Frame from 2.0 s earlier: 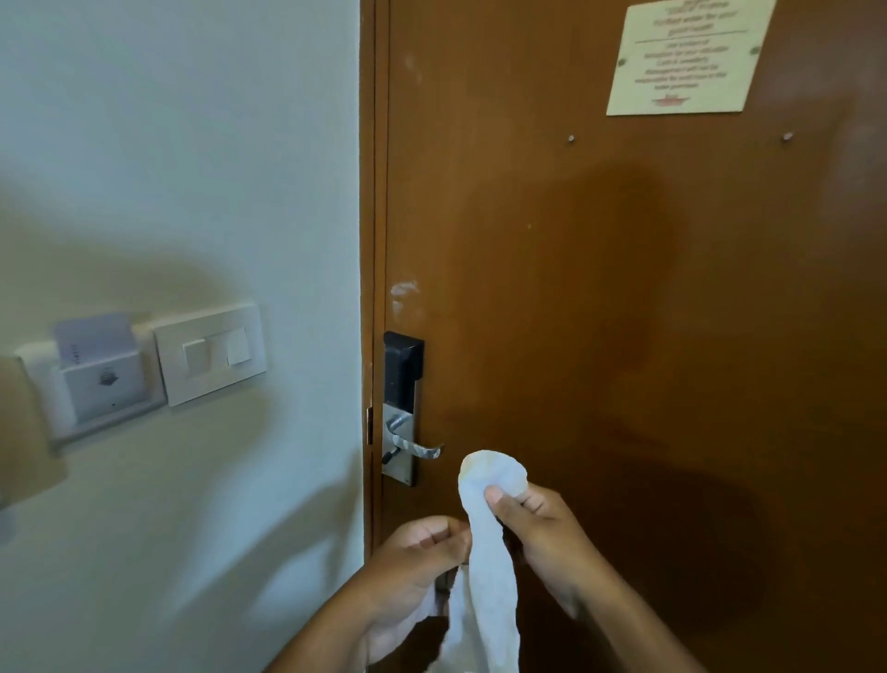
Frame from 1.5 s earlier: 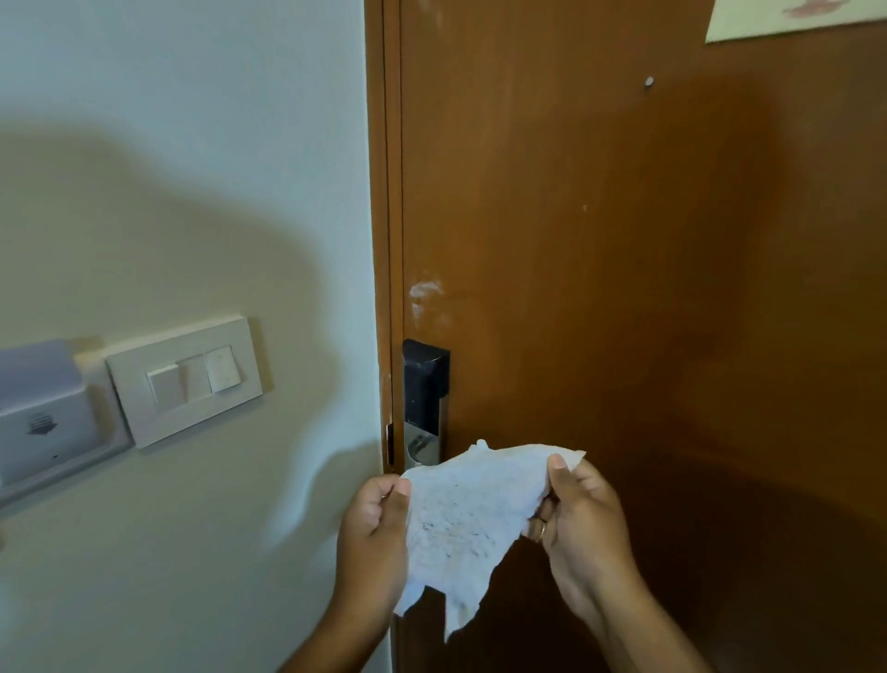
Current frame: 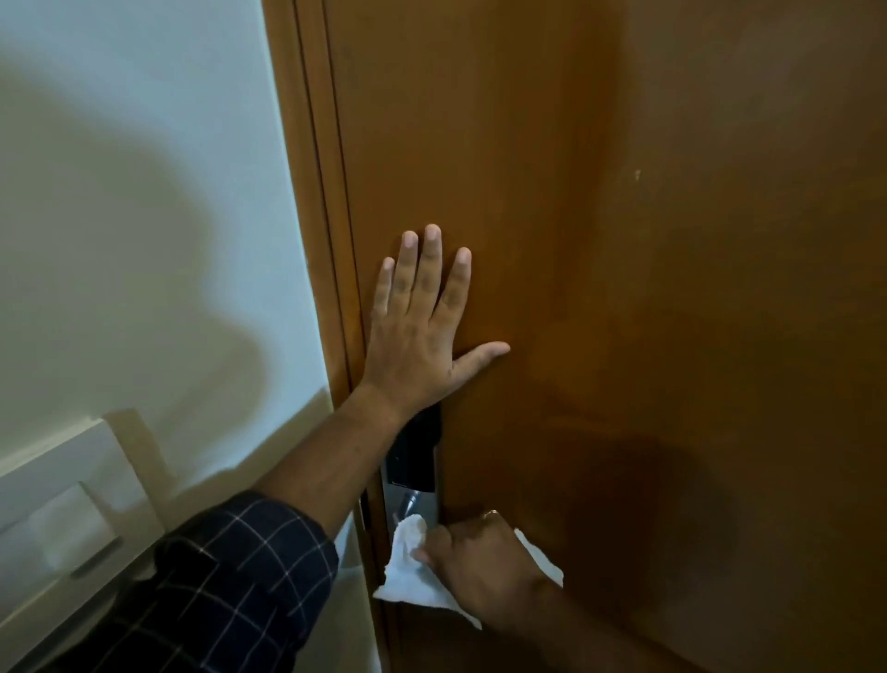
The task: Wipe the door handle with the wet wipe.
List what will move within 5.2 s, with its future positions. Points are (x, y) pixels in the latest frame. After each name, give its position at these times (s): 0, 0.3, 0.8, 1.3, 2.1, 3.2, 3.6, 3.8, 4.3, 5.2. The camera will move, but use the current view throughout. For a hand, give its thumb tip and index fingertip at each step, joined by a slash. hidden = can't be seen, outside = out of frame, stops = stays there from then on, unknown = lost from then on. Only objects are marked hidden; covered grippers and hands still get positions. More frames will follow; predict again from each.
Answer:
white wet wipe: (430, 572) (404, 546) (459, 580) (430, 585) (460, 570) (499, 587) (481, 620) (470, 528) (405, 556) (518, 563)
left hand: (502, 334)/(454, 244) (502, 330)/(462, 240) (501, 326)/(462, 239) (499, 326)/(460, 242) (498, 327)/(461, 240) (498, 325)/(460, 240) (500, 326)/(461, 239) (498, 325)/(461, 239) (497, 328)/(461, 242) (426, 366)/(404, 309)
right hand: (432, 549)/(440, 548) (398, 521)/(411, 516) (472, 575)/(450, 535) (441, 613)/(419, 550) (493, 596)/(461, 537) (520, 584)/(519, 530) (509, 610)/(496, 560) (474, 574)/(464, 526) (394, 534)/(411, 531) (538, 558)/(535, 525)

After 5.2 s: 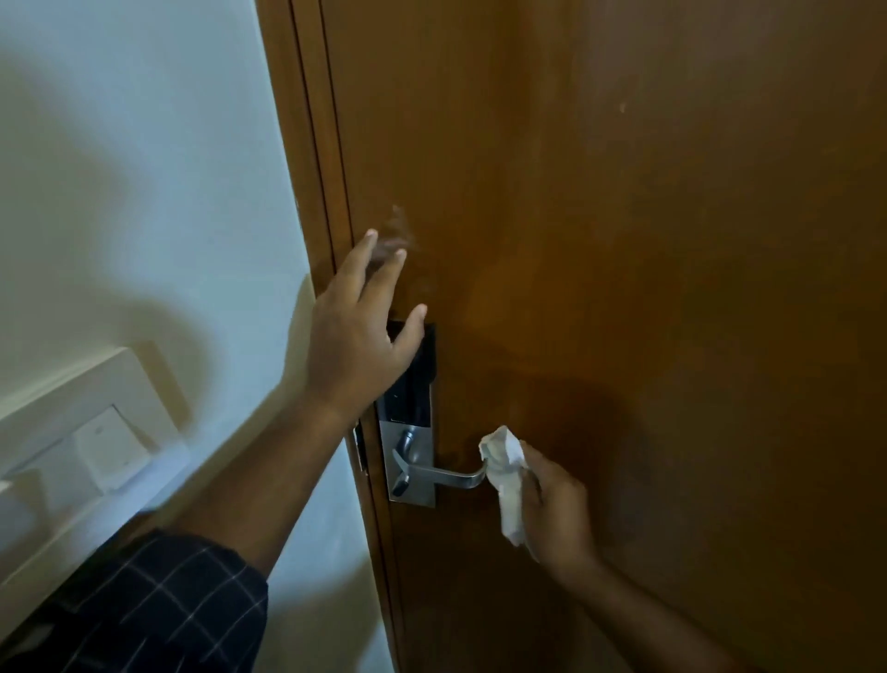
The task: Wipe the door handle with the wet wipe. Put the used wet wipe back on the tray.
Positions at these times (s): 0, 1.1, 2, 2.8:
white wet wipe: (507, 482) outside hidden hidden
left hand: (422, 304)/(398, 250) outside unknown
right hand: (525, 475)/(520, 449) outside unknown

